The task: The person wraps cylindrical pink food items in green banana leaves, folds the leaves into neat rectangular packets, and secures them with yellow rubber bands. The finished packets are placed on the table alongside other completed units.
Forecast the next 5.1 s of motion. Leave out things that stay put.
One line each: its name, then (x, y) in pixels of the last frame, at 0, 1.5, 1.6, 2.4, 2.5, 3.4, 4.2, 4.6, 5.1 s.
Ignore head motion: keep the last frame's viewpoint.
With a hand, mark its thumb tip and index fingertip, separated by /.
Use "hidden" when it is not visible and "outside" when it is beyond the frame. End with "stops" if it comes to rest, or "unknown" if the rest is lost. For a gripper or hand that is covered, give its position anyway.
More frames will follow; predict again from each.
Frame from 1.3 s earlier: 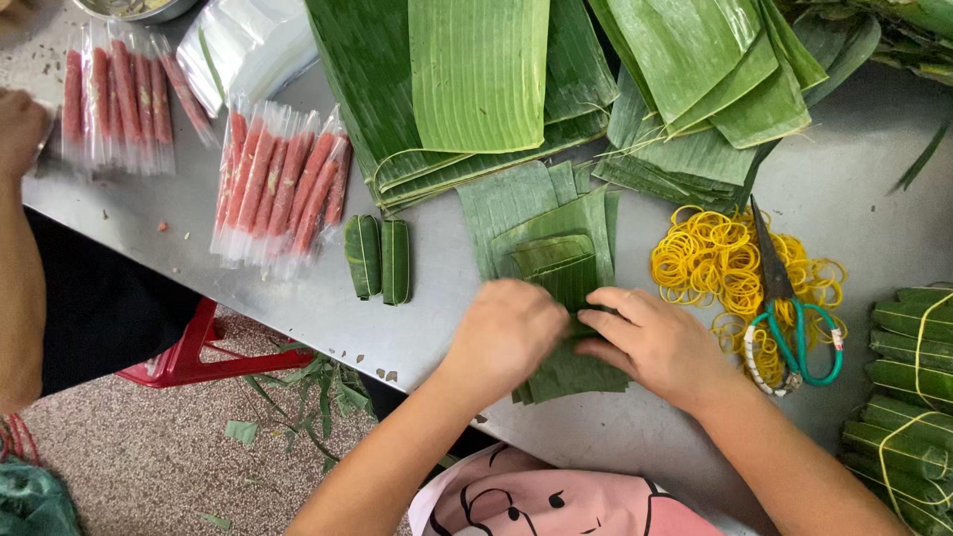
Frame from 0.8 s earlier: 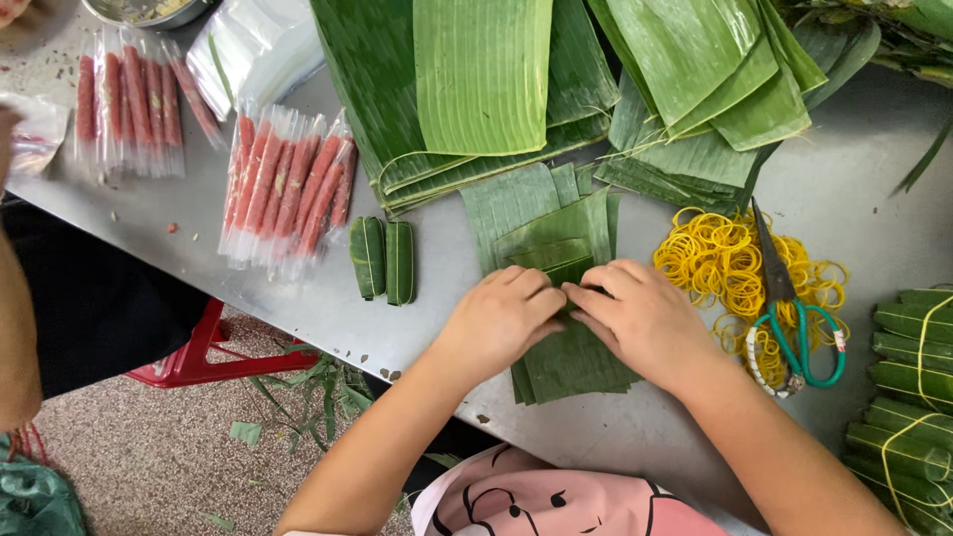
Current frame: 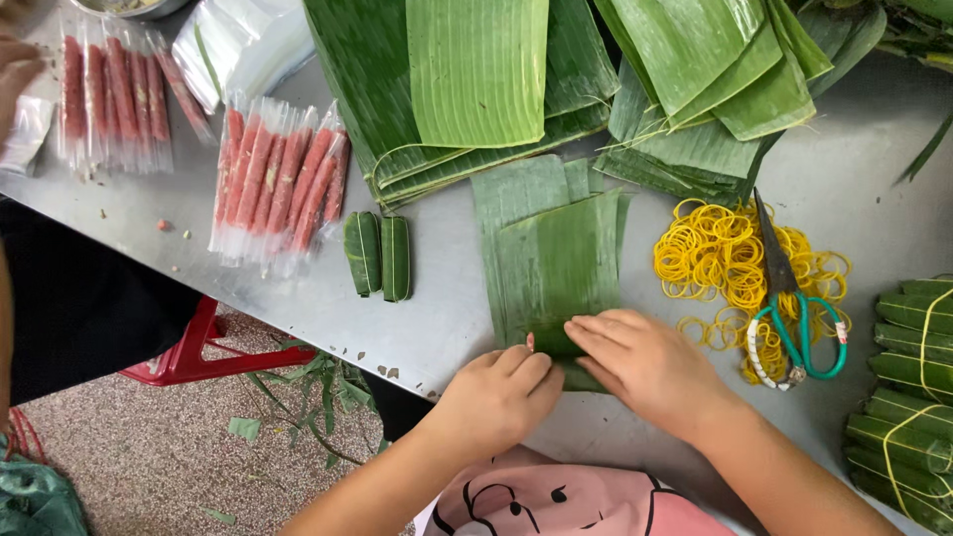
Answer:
banana leaf packet: (557, 345) (550, 247) (548, 243) (537, 332) (541, 324) (593, 376) (601, 356) (605, 363) (560, 343)
left hand: (550, 396)/(553, 375) (546, 278)/(537, 222) (545, 269)/(537, 215) (554, 332)/(535, 275) (559, 346)/(542, 271) (551, 374)/(594, 341) (588, 402)/(601, 312) (609, 420)/(577, 309) (573, 413)/(555, 282)
right hand: (584, 363)/(572, 324) (563, 285)/(566, 227) (557, 273)/(562, 215) (559, 399)/(534, 328) (554, 400)/(535, 331) (575, 370)/(570, 350) (614, 318)/(600, 308) (614, 316)/(610, 301) (639, 312)/(635, 297)

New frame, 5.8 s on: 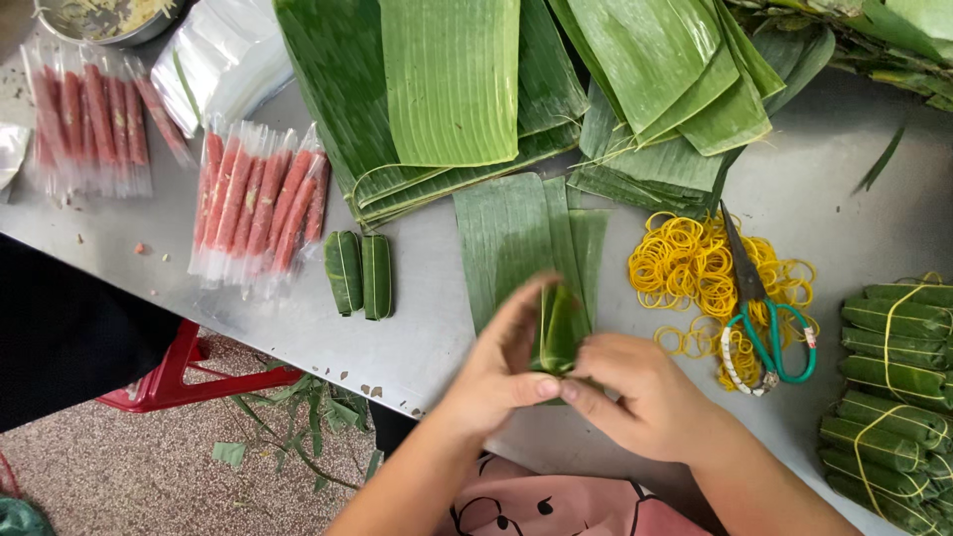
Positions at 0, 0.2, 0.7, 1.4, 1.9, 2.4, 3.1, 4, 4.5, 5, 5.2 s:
banana leaf packet: (555, 328) (478, 279) (538, 340) (525, 397) (328, 295) (320, 302) stops
light green banana leaf sheet: (451, 82) (451, 82) (451, 82) (451, 82) (447, 87) (498, 177) (584, 171) (417, 226) (504, 339) (532, 343) (537, 290)
yellow rubber band: (554, 331) (533, 332) (586, 345) (531, 393) hidden hidden hidden hidden hidden hidden hidden
left hand: (555, 387)/(549, 283) (494, 308)/(502, 280) (579, 396)/(506, 280) (520, 461)/(528, 318) (376, 325)/(341, 262) (487, 267)/(487, 238) (373, 222)/(399, 217) (475, 285)/(450, 246) (489, 301)/(505, 291) (522, 349)/(516, 338) (371, 233)/(351, 196)
right hand: (563, 390)/(574, 387) (570, 412)/(574, 400) (587, 363)/(549, 318) (559, 330)/(542, 347) (517, 167)/(518, 140) (579, 285)/(582, 276) (648, 319)/(632, 315) (468, 347)/(458, 277) (519, 395)/(503, 329) (545, 340)/(541, 302) (562, 329)/(546, 305)

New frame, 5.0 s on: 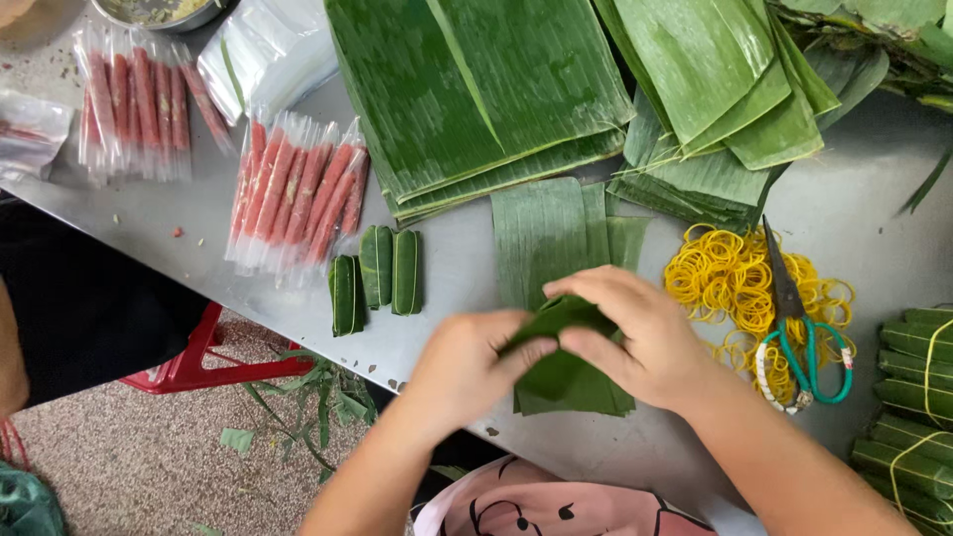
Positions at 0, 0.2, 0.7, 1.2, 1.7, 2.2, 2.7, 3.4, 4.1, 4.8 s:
light green banana leaf sheet: (563, 345) (573, 292) (552, 292) (555, 294) (553, 290) (556, 293) (555, 278) (555, 260) hidden hidden
pink sausage stick in plastic sleeve: hidden hidden hidden (322, 183) (540, 318) (557, 326) hidden hidden hidden hidden
left hand: (550, 351)/(542, 340) (402, 226)/(385, 187) (346, 201)/(324, 197) (304, 163)/(280, 126) (504, 312)/(519, 307) (541, 344)/(528, 327) (549, 323)/(549, 306) (538, 279)/(535, 264) (532, 413)/(530, 405) (542, 368)/(537, 343)
right hand: (575, 343)/(574, 304) (593, 333)/(580, 308) (554, 365)/(533, 337) (551, 370)/(539, 338) (596, 330)/(587, 342) (582, 335)/(590, 325) (567, 343)/(571, 313) (574, 287)/(568, 261) (575, 380)/(561, 346) (570, 371)/(562, 333)

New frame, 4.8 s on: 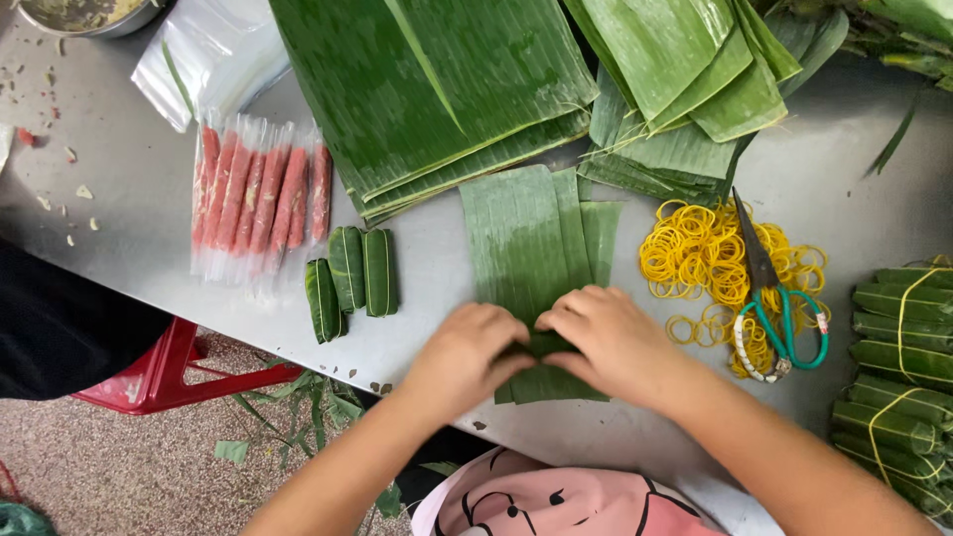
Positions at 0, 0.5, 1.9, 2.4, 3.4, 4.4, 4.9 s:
banana leaf packet: (539, 344) (525, 311) (519, 322) (555, 339) (579, 390) (586, 384) (571, 373)
left hand: (525, 365)/(518, 340) (514, 339)/(513, 310) (548, 323)/(539, 282) (580, 354)/(553, 261) (536, 391)/(601, 351) (558, 384)/(593, 326) (572, 423)/(551, 318)
right hand: (554, 364)/(543, 328) (541, 335)/(532, 299) (561, 314)/(544, 278) (555, 392)/(554, 312) (556, 386)/(550, 374) (598, 349)/(584, 335) (654, 269)/(661, 251)

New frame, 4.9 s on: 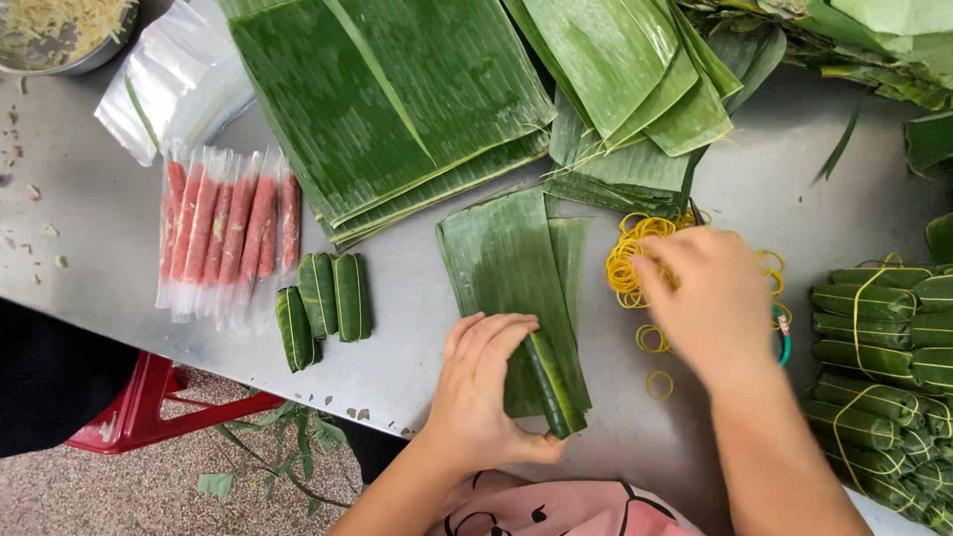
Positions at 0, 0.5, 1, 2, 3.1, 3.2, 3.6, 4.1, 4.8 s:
banana leaf packet: (552, 381) (559, 362) (563, 361) (557, 357) (515, 338) (516, 321) (502, 389) (319, 306) (304, 310)
yellow rubber band: hidden hidden (704, 246) (573, 339) (536, 349) (549, 338) (521, 394) hidden hidden
glossy green banana leaf sheet: (390, 101) (390, 101) (390, 101) (390, 101) (390, 101) (390, 101) (390, 101) (390, 101) (389, 69)
left hand: (556, 430)/(530, 328) (570, 430)/(533, 303) (567, 427)/(543, 305) (562, 409)/(547, 301) (557, 393)/(481, 274) (553, 367)/(488, 266) (503, 469)/(510, 316) (330, 356)/(304, 289) (388, 334)/(382, 297)
right hand: (629, 274)/(635, 257) (703, 238)/(700, 225) (706, 247)/(709, 233) (617, 340)/(601, 355) (555, 365)/(525, 327) (544, 369)/(530, 323) (527, 335)/(511, 355) (437, 175)/(427, 128) (432, 160)/(429, 144)

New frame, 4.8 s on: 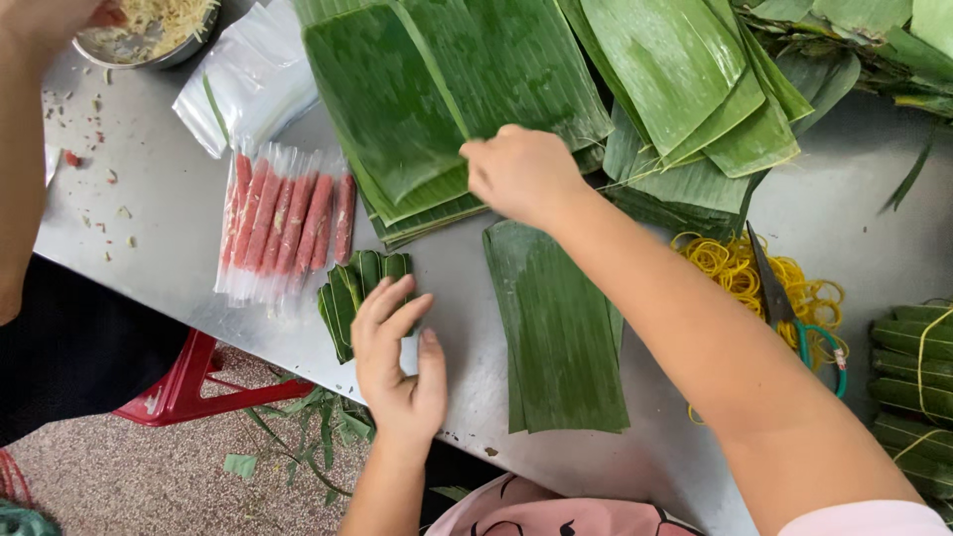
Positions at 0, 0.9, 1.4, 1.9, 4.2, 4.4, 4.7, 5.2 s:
glossy green banana leaf sheet: (454, 82) (493, 187) (543, 177) (542, 219) hidden (693, 65) (730, 77) (730, 77)
narrow banana leaf strip: hidden hidden hidden hidden (464, 371) (364, 409) hidden hidden
large light green banana leaf: hidden (450, 92) (450, 92) (450, 92) (450, 92) (450, 92) (450, 92) (474, 172)
left hand: (426, 335)/(423, 299) (427, 234)/(429, 230) (488, 282)/(489, 259) (501, 324)/(490, 272) (417, 427)/(407, 444) (326, 485)/(297, 486) (364, 418)/(339, 375) (330, 182)/(373, 170)
right hand: (477, 170)/(474, 154) (691, 216)/(681, 193) (596, 325)/(576, 316) (658, 299)/(635, 246) unknown

